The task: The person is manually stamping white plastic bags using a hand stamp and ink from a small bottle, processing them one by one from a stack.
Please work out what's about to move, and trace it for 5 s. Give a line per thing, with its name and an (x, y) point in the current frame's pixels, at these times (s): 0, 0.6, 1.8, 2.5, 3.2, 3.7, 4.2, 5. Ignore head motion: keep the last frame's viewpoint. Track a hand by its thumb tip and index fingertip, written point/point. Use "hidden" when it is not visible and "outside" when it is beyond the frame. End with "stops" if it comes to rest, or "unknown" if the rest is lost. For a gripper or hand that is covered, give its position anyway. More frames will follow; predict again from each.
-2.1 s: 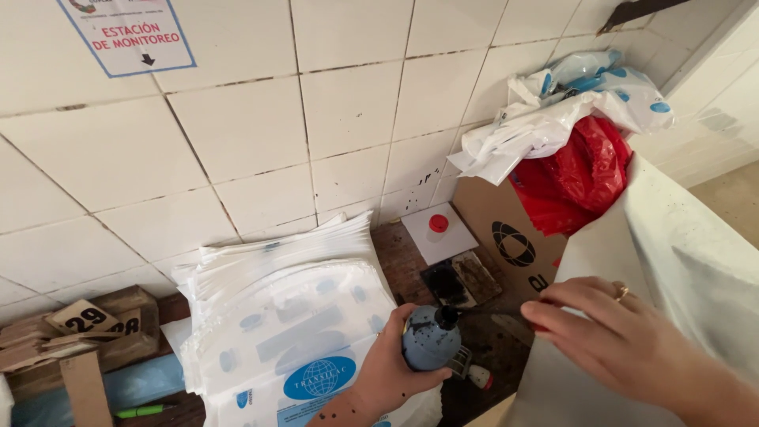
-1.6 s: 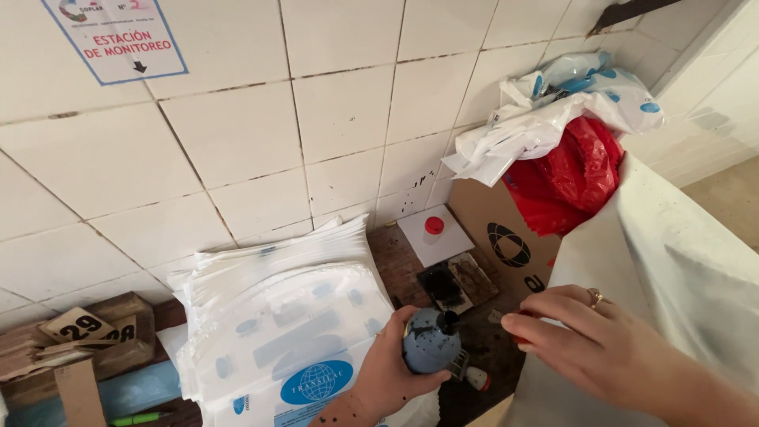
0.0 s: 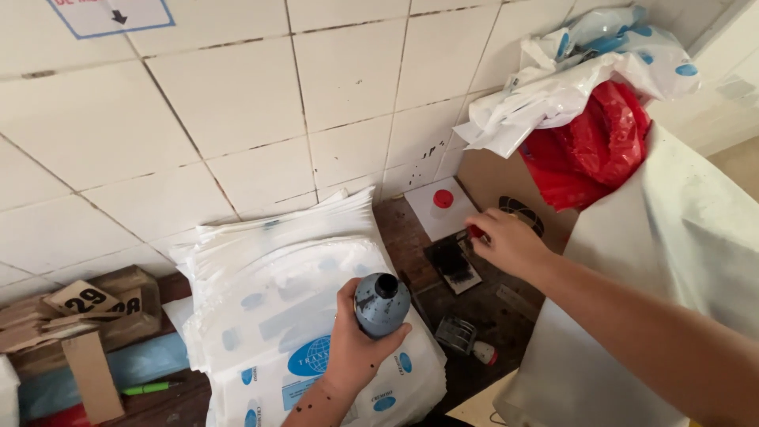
blue ink bottle: (381, 306) (384, 307) (388, 304) (388, 303) (397, 305) (411, 311) (415, 318) (416, 319)
red bottle cap: (476, 230) (478, 233) (477, 239) (472, 243) (481, 262) (438, 298) (440, 303) (445, 308)
left hand: (407, 328)/(365, 281) (410, 328)/(371, 280) (415, 326)/(377, 279) (415, 325)/(376, 277) (418, 327)/(384, 279) (428, 337)/(399, 284) (431, 346)/(404, 290) (427, 346)/(405, 293)
right hand: (475, 241)/(467, 224) (476, 243)/(469, 228) (480, 245)/(470, 229) (477, 250)/(466, 236) (482, 267)/(469, 254) (446, 310)/(427, 294) (449, 314)/(430, 300) (439, 337)/(431, 294)

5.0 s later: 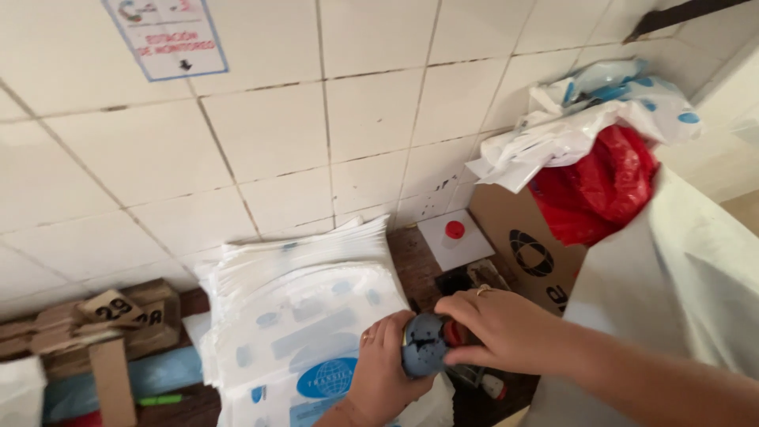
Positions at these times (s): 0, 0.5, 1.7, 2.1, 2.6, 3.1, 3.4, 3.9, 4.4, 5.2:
blue ink bottle: (425, 345) (427, 343) (419, 334) (413, 263) (420, 240) stops
red bottle cap: (453, 333) (454, 331) (434, 314) (423, 236) (428, 215) stops
hand stamp with red-topped handle: (477, 378) (477, 378) (477, 378) (477, 378) (477, 378) (471, 373) (477, 349) (484, 264) (466, 263) (458, 273)
left hand: (435, 372)/(415, 318) (431, 376)/(412, 317) (431, 360)/(399, 306) (377, 383)/(354, 332) (328, 426)/(312, 385) stops
right hand: (446, 361)/(440, 319) (453, 358)/(447, 316) (424, 367)/(408, 301) (412, 276)/(416, 229) (418, 229)/(453, 188) (478, 393)/(494, 380) (480, 359)/(484, 338) (485, 255)/(497, 253) (470, 263)/(476, 247) (459, 274)/(462, 253)

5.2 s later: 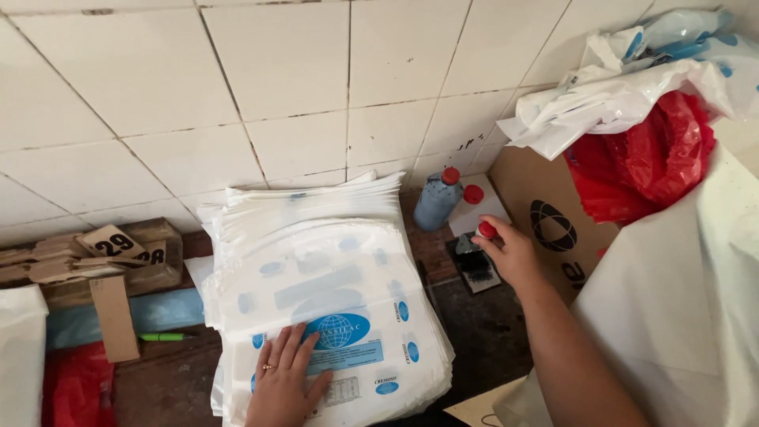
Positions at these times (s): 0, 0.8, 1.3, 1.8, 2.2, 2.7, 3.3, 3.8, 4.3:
hand stamp with red-topped handle: (474, 240) (403, 331) (365, 363) (349, 369) (372, 354) (456, 368) (375, 357) (398, 333) (428, 344)
left hand: (329, 373)/(315, 334) (353, 396)/(342, 345) (354, 419)/(359, 387) (347, 424)/(356, 395) outside/(345, 405) (306, 414)/(307, 413) (282, 387)/(310, 366) (273, 400)/(314, 395) (311, 416)/(314, 394)
right hand: (476, 241)/(480, 220) (405, 336)/(415, 300) (367, 373)/(373, 340) (353, 378)/(359, 348) (378, 363)/(390, 333) (473, 371)/(491, 344) (381, 370)/(390, 337) (412, 339)/(427, 308) (448, 347)/(461, 320)

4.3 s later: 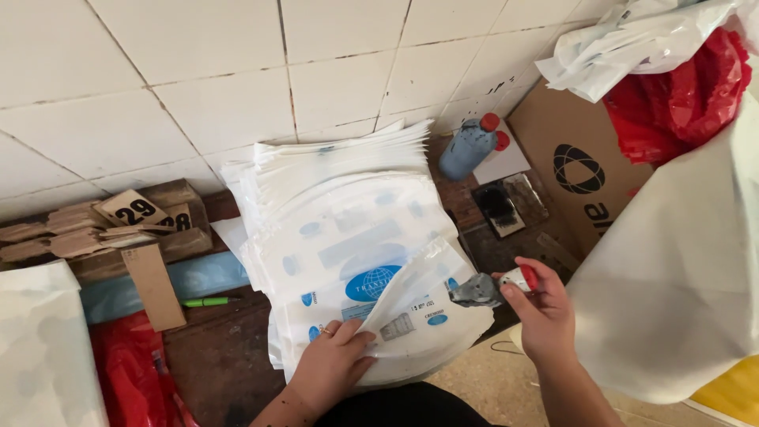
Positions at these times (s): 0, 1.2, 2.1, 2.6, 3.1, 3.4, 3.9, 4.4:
hand stamp with red-topped handle: (493, 286) (494, 281) (543, 313) (508, 314) (447, 281) (492, 281) (474, 303) (454, 276)
left hand: (371, 359)/(371, 340) (376, 357)/(379, 340) (377, 350)/(363, 352) (361, 342)/(358, 341) (376, 371)/(373, 323) (373, 347)/(369, 343) (355, 317)/(356, 323) (354, 324)/(358, 311)
right hand: (506, 287)/(516, 262) (503, 285)/(513, 255) (558, 317)/(567, 292) (512, 322)/(524, 286) (446, 289)/(449, 260) (504, 278)/(510, 255) (480, 309)/(483, 282) (454, 280)/(460, 252)

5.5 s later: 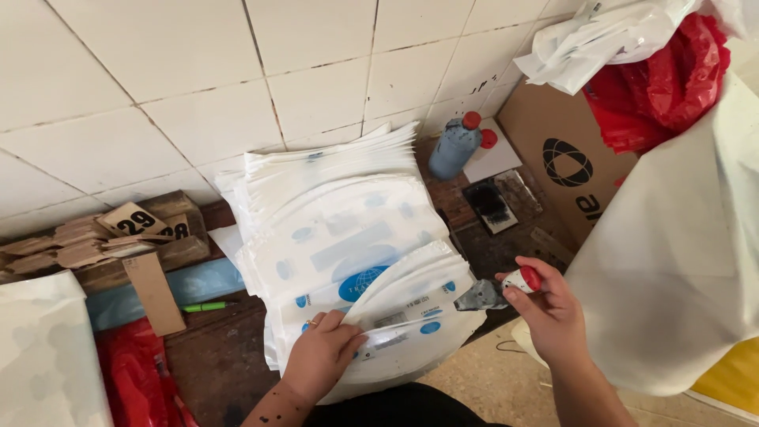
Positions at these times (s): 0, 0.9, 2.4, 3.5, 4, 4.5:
hand stamp with red-topped handle: (498, 289) (459, 265) (501, 305) (507, 187) (497, 184) (510, 240)
white plastic bag with blue logo: (361, 267) (357, 266) (361, 225) hidden hidden hidden
left hand: (362, 338)/(358, 340) (369, 372)/(367, 330) (302, 239)/(329, 235) (351, 390)/(355, 366) (371, 387)/(367, 355) (379, 357)/(374, 357)
right hand: (509, 292)/(518, 264) (464, 265)/(471, 236) (509, 305)/(520, 280) (510, 185)/(516, 163) (499, 184)/(504, 160) (516, 245)/(526, 212)

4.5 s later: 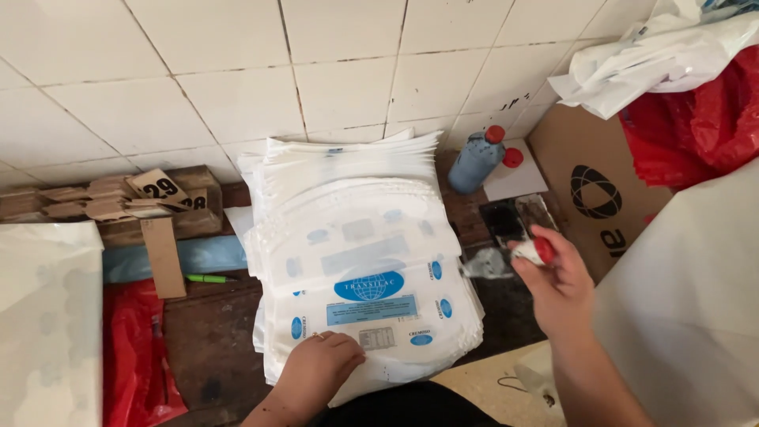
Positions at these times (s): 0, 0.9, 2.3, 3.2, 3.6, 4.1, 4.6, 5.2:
hand stamp with red-topped handle: (510, 257) (456, 328) (433, 322) (510, 308) (519, 312) (524, 311) (462, 326) (448, 289)
bunch of white plastic bags with blue logos: (368, 286) (371, 273) (368, 267) (371, 287) (370, 288) (372, 287) (371, 274) (368, 283)
left hand: (361, 358)/(356, 357) (367, 296)/(350, 315) (327, 318)/(325, 311) (353, 383)/(358, 350) (351, 370)/(353, 364) (346, 355)/(338, 353) (345, 342)/(319, 344) (353, 381)/(360, 342)
right hand: (516, 263)/(532, 230) (455, 340)/(464, 308) (431, 334)/(440, 305) (522, 314)/(535, 283) (532, 319)/(547, 285) (539, 319)/(555, 284) (464, 337)/(476, 302) (454, 292)/(462, 264)

